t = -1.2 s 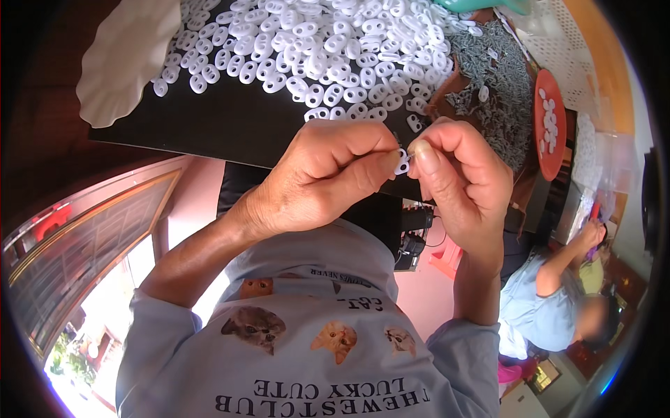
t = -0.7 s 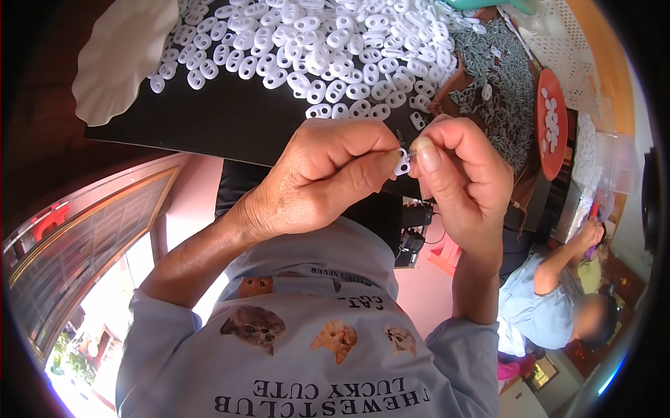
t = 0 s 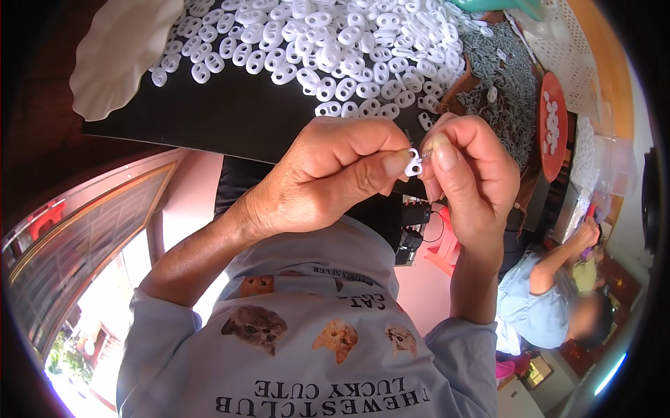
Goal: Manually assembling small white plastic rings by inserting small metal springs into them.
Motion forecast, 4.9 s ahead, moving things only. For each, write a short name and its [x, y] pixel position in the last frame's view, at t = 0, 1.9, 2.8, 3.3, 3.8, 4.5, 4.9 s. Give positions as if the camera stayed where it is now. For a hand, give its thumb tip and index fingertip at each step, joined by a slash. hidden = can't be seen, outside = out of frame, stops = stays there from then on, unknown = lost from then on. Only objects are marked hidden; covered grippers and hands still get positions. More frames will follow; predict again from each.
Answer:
right hand: [433, 147]/[430, 146] [419, 155]/[421, 156] [415, 163]/[419, 165] [415, 166]/[418, 167] [417, 165]/[420, 167] [415, 169]/[418, 171] [415, 169]/[417, 174]

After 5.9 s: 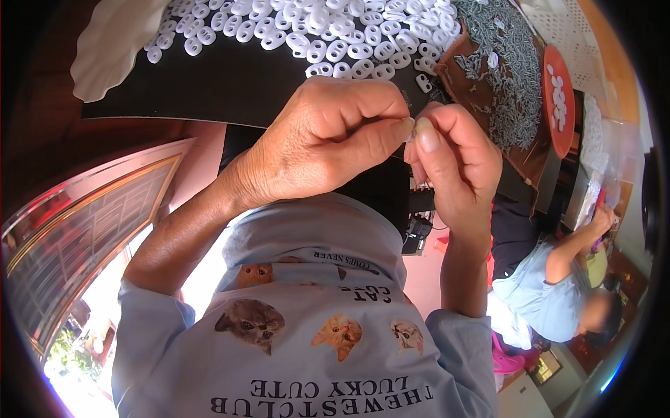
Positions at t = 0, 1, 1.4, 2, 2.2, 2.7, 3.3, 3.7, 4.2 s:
white plastic two-hole ring: [411, 132] [401, 113] [391, 88] [387, 86] [383, 88] [390, 95] stops
small metal spring: hidden hidden hidden hidden hidden [428, 66] [411, 81] [403, 88] [401, 95]
left hand: [399, 133]/[395, 135] [391, 109]/[392, 126] [372, 82]/[385, 102] [368, 75]/[380, 99] [364, 74]/[377, 97] [376, 83]/[385, 103] [375, 91]/[386, 109] stops
right hand: [416, 129]/[416, 136] [419, 109]/[420, 119] [411, 132]/[422, 122] [412, 110]/[420, 105] [425, 90]/[433, 79] [444, 72]/[432, 56] [420, 77]/[424, 74] [410, 81]/[413, 82] [404, 85]/[414, 93]

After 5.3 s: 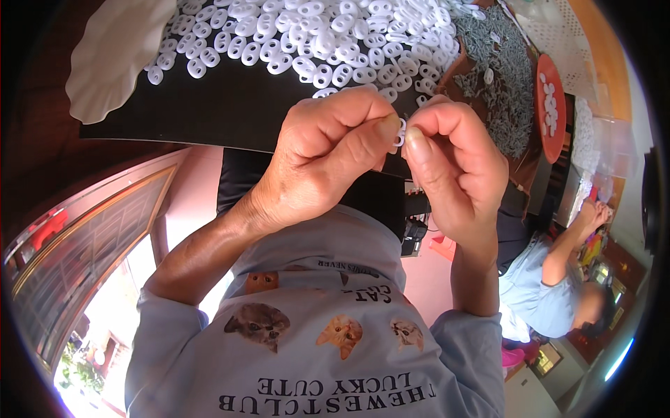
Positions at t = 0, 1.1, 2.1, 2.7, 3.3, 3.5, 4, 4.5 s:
right hand: [410, 134]/[415, 135] [405, 128]/[413, 138] [401, 139]/[410, 152] [401, 144]/[410, 157] [401, 142]/[410, 156] [401, 144]/[410, 156] [396, 153]/[406, 162] [396, 155]/[404, 163]

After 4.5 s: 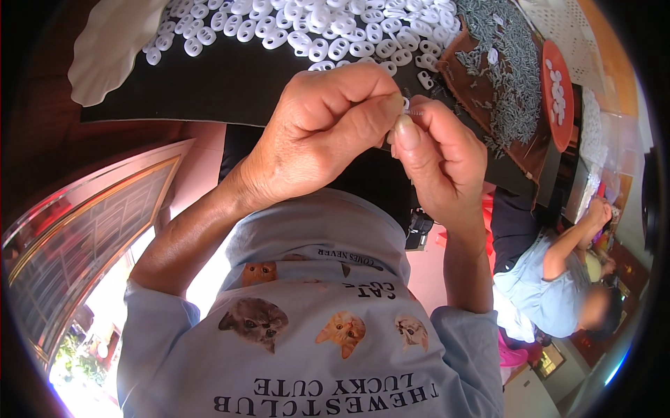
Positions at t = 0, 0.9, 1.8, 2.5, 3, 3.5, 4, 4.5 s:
white plastic two-hole ring: [403, 108] [393, 111] [399, 108] [397, 105] [397, 103] [393, 102] [388, 101] [392, 109]
left hand: [391, 104]/[398, 120] [384, 108]/[386, 125] [385, 102]/[389, 122] [386, 98]/[390, 116] [384, 94]/[390, 114] [380, 91]/[384, 114] [374, 89]/[384, 110] [376, 97]/[380, 118]
right hand: [395, 124]/[405, 136] [386, 129]/[399, 138] [391, 122]/[402, 133] [406, 102]/[418, 112] [402, 102]/[414, 112] [396, 104]/[407, 116] [392, 101]/[400, 115] [395, 105]/[401, 118]

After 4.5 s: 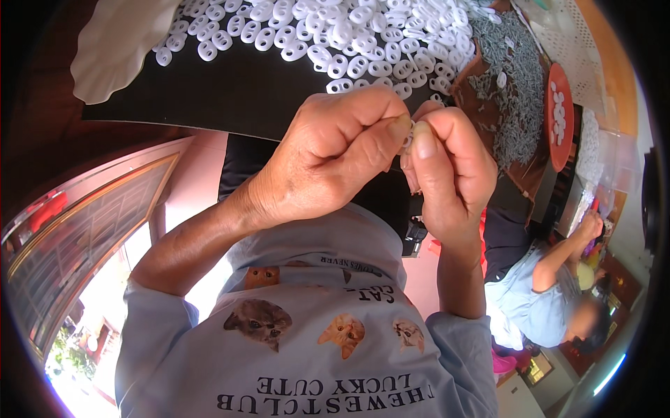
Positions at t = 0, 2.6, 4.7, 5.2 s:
left hand: [395, 125]/[397, 144] [406, 145]/[404, 159] [401, 142]/[404, 152] [396, 140]/[395, 154]
right hand: [411, 132]/[416, 144] [413, 149]/[409, 160] unknown

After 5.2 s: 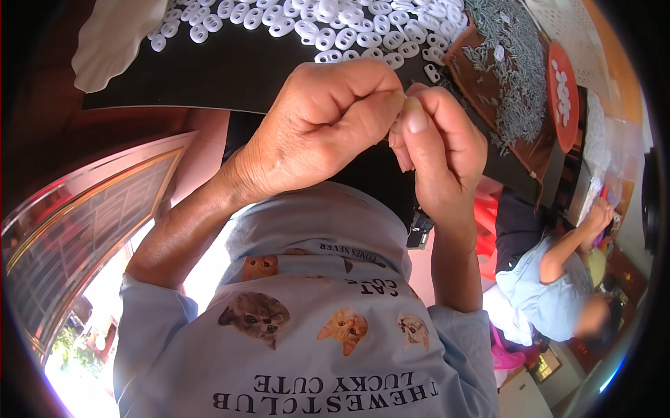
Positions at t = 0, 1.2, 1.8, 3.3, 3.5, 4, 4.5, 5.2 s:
left hand: [389, 102]/[389, 118] [391, 106]/[392, 120] [388, 100]/[386, 122] [383, 92]/[387, 110] [380, 92]/[387, 108] [379, 88]/[384, 106] [381, 86]/[385, 105] [380, 86]/[378, 105]
right hand: [412, 110]/[400, 123] [415, 106]/[398, 116] [405, 106]/[409, 122] [418, 92]/[428, 101] [416, 90]/[426, 97] [403, 88]/[413, 95] [401, 80]/[412, 91] [395, 79]/[408, 92]

